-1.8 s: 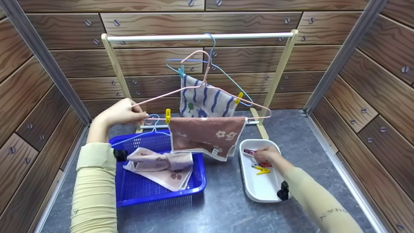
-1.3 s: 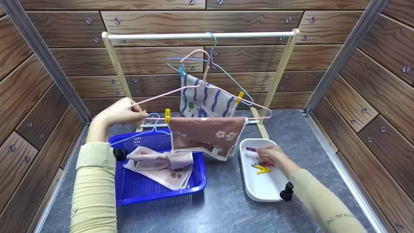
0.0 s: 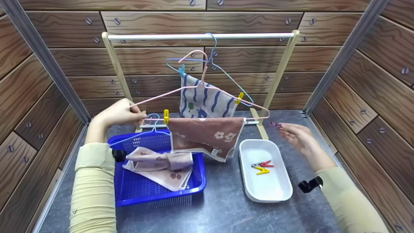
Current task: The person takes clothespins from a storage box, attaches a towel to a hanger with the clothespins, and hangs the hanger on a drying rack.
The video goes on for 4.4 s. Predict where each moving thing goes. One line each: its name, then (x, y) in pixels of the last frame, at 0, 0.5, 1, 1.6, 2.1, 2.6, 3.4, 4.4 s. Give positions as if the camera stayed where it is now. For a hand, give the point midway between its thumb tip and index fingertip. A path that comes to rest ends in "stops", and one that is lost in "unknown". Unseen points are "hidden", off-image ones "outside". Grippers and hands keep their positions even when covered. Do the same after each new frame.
purple clothespin: (276, 125) (276, 117) (272, 114) (263, 113) (255, 114) (252, 119) (248, 118) (248, 116)
right hand: (286, 128) (288, 120) (283, 116) (275, 114) (266, 115) (261, 120) (253, 122) (254, 116)

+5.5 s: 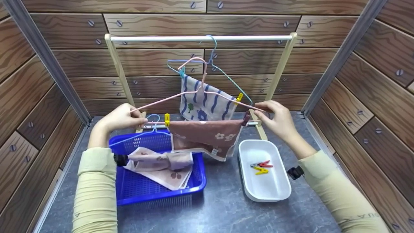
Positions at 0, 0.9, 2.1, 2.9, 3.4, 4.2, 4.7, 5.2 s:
pink wire hanger: (202, 91) (202, 91) (207, 67) (215, 40) (216, 44) (204, 55) (199, 62) (197, 66)
brown floral towel: (204, 138) (208, 138) (211, 128) (220, 107) (221, 110) (213, 118) (210, 122) (210, 124)
purple clothespin: (246, 118) (249, 117) (253, 107) (264, 85) (263, 86) (246, 95) (241, 102) (237, 107)
yellow clothespin: (168, 120) (169, 122) (175, 99) (181, 75) (185, 77) (175, 90) (172, 97) (171, 99)
left hand: (152, 127) (156, 126) (159, 85) (162, 61) (167, 66) (163, 79) (161, 86) (162, 87)
right hand: (260, 112) (263, 112) (270, 100) (281, 78) (279, 79) (263, 86) (257, 93) (253, 98)

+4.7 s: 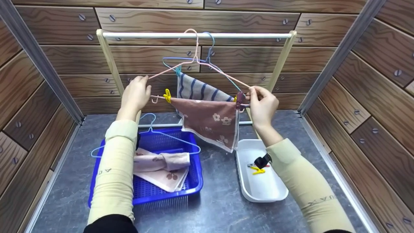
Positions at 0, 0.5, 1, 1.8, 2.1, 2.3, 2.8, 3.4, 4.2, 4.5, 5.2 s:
brown floral towel: (207, 122) (207, 123) (204, 123) (200, 116) stops
purple clothespin: (239, 101) (235, 106) (231, 110) (230, 106) stops
yellow clothespin: (168, 96) (167, 97) (163, 96) (174, 84) (177, 82) stops
left hand: (157, 85) (157, 86) (156, 85) (153, 99) (152, 107) (151, 112) (144, 122) (131, 128) (114, 137) (109, 143) (108, 163)
right hand: (255, 92) (251, 98) (247, 102) (245, 104) (249, 104) (254, 104) (263, 110) (270, 116) (273, 120) (274, 122) (272, 131)

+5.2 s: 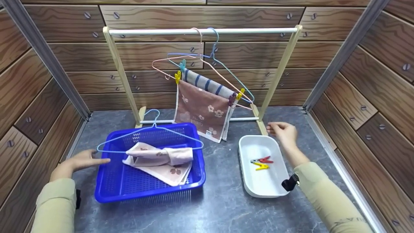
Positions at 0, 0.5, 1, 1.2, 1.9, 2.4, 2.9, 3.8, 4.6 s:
left hand: (112, 157) (117, 168) (119, 172) stops
right hand: (274, 127) (273, 134) (270, 145) (269, 151) (269, 165) (272, 170) (273, 170) (263, 173) (259, 162)

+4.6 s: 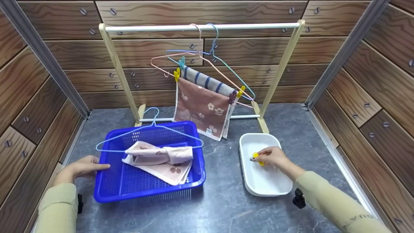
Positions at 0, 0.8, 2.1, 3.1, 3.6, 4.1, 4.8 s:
yellow clothespin: (258, 159) (260, 147) (253, 137) (244, 135) (239, 136) (236, 138) (235, 139)
left hand: (120, 171) (120, 172) (121, 171) (121, 170) (121, 170) (117, 168) (109, 149)
right hand: (260, 160) (263, 147) (257, 137) (250, 135) (246, 137) (243, 139) (242, 140)

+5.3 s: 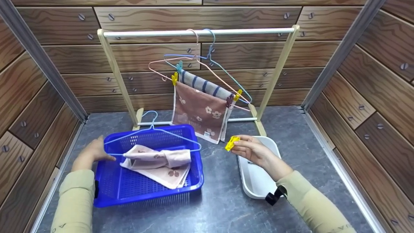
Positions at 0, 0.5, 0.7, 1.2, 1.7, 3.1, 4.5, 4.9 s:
light blue wire hanger: (152, 128) (152, 128) (152, 128) (150, 131) (146, 130) (143, 124) (146, 116) (146, 106)
pale pink patterned towel: (160, 164) (160, 164) (160, 164) (161, 164) (160, 164) (160, 164) (161, 160) (160, 154)
left hand: (117, 150) (119, 152) (118, 152) (120, 155) (122, 165) (122, 164) (117, 157) (113, 148)

